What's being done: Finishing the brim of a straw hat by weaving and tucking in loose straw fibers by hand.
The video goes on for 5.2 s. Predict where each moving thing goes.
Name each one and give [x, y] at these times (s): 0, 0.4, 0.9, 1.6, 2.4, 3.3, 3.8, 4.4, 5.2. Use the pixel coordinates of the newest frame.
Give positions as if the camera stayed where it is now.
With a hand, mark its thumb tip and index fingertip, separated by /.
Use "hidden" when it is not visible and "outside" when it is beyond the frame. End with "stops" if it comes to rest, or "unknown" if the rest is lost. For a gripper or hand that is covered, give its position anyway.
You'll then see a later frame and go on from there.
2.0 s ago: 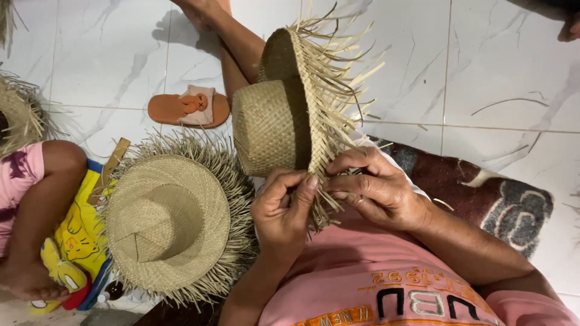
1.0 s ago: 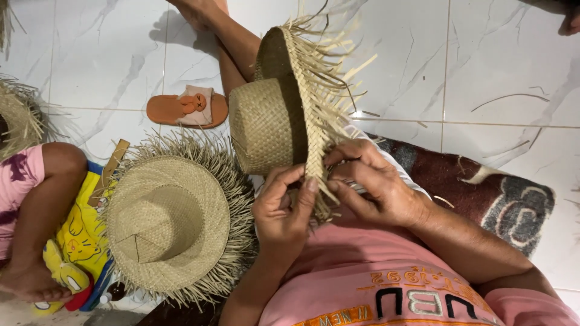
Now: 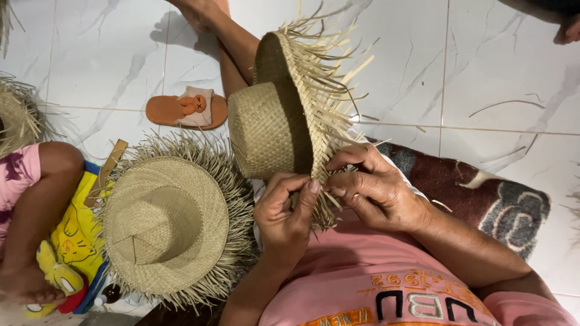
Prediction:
left hand: [314, 181]/[317, 178] [315, 180]/[319, 180] [324, 188]/[319, 178] [316, 180]/[320, 177] [316, 180]/[316, 172] [315, 177]/[320, 176] [313, 176]/[318, 173] [317, 180]/[316, 171] [332, 173]/[335, 173]
right hand: [338, 191]/[329, 188] [337, 192]/[328, 190] [336, 178]/[338, 170] [334, 187]/[329, 183] [331, 177]/[334, 174] [334, 190]/[332, 190] [331, 185]/[331, 182] [329, 183]/[325, 182] [349, 190]/[344, 184]

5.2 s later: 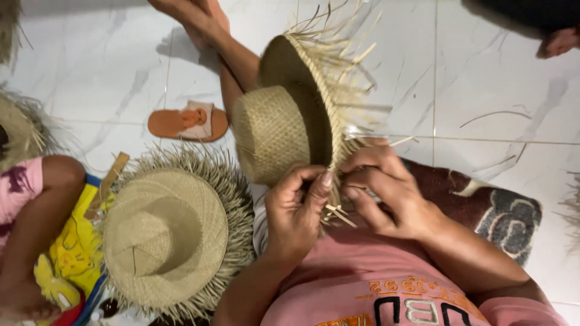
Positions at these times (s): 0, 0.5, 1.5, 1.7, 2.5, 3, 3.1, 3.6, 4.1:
woven straw hat with long loose fibers on the brim: [298, 125] [295, 129] [296, 134] [301, 135] [299, 137] stops
left hand: [333, 176]/[336, 177] [277, 171]/[303, 160] [323, 189]/[320, 186] [324, 194]/[323, 185] [320, 185]/[322, 185] [319, 188]/[319, 186] [323, 193]/[320, 186] [321, 189]/[319, 184] [316, 185]/[320, 188]
right hand: [349, 192]/[345, 187] [333, 159]/[336, 151] [331, 197]/[332, 190] [336, 196]/[337, 191] [342, 201]/[328, 195] [335, 201]/[335, 198] [340, 192]/[339, 188] [337, 203]/[329, 195] [336, 202]/[325, 199]

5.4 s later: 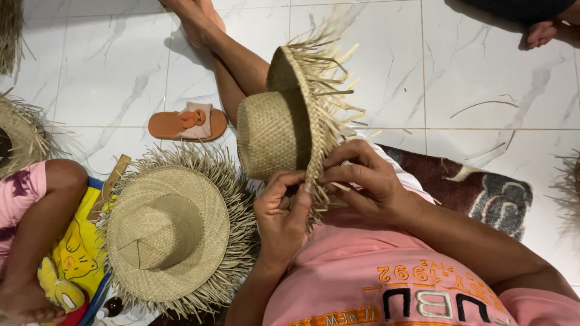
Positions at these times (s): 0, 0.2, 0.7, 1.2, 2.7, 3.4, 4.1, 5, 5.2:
woven straw hat with long loose fibers on the brim: [293, 129] [293, 128] [290, 129] [293, 127] [291, 125] [295, 122] stops
left hand: [310, 183]/[315, 177] [309, 178]/[312, 179] [306, 175]/[311, 180] [303, 157]/[308, 171] [309, 169]/[313, 173] [311, 174]/[313, 170] [314, 171]/[319, 172] [313, 174]/[311, 162] [314, 175]/[312, 162]
right hand: [330, 186]/[323, 180] [330, 191]/[321, 185] [331, 194]/[321, 189] [324, 200]/[320, 193] [324, 188]/[319, 183] [332, 179]/[325, 174] [329, 184]/[326, 183] [329, 172]/[329, 166] [326, 181]/[324, 174]

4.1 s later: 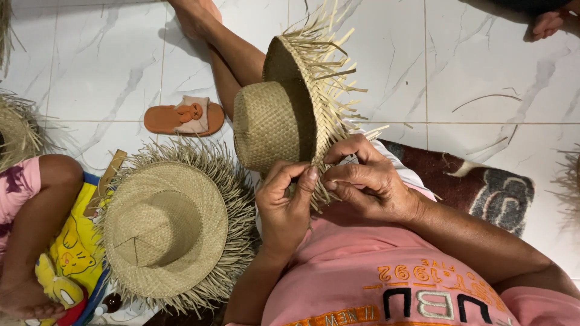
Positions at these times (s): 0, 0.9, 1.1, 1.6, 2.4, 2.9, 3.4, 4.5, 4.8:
left hand: [313, 169]/[318, 169] [312, 171]/[310, 159] [313, 173]/[311, 160] [320, 181]/[318, 166] [312, 170]/[315, 167] [311, 167]/[316, 166] [309, 173]/[309, 163] stops
right hand: [328, 182]/[325, 181] [329, 169]/[329, 163] [325, 178]/[324, 172] [324, 175]/[323, 169] [330, 183]/[324, 180] [327, 182]/[322, 181] [328, 173]/[328, 164] [327, 177]/[319, 175] [325, 178]/[322, 173]

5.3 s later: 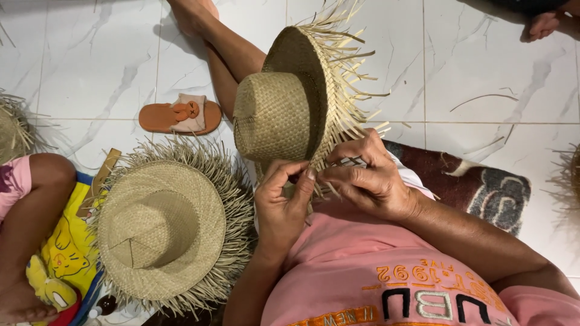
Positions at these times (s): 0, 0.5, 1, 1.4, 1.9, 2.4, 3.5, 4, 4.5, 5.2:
right hand: [328, 179]/[322, 176] [327, 181]/[323, 180] [324, 177]/[322, 177] [328, 170]/[328, 156] [325, 169]/[324, 163] [329, 177]/[327, 174] [334, 170]/[331, 160] [343, 156]/[343, 148] [348, 170]/[345, 162] [336, 186]/[338, 187]

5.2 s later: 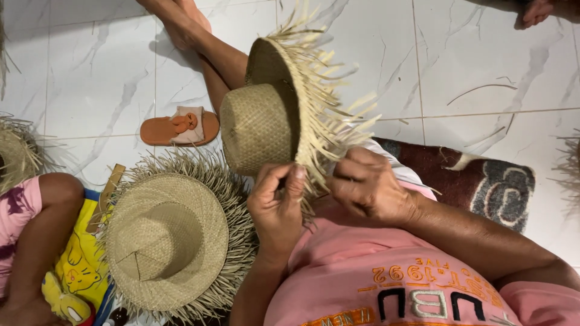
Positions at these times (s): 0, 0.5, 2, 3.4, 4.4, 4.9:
woven straw hat with long loose fibers on the brim: [280, 121] [279, 120] [280, 123] [281, 122] [282, 125] [297, 139]
left hand: [300, 168]/[304, 167] [295, 170]/[306, 173] [308, 168]/[311, 174] [306, 174]/[313, 180] [309, 174]/[314, 177] [297, 185]/[308, 173]
right hand: [329, 190]/[332, 190] [324, 180]/[319, 167] [322, 188]/[320, 183] [324, 184]/[325, 180] [325, 192]/[324, 187] [370, 127]/[367, 131]

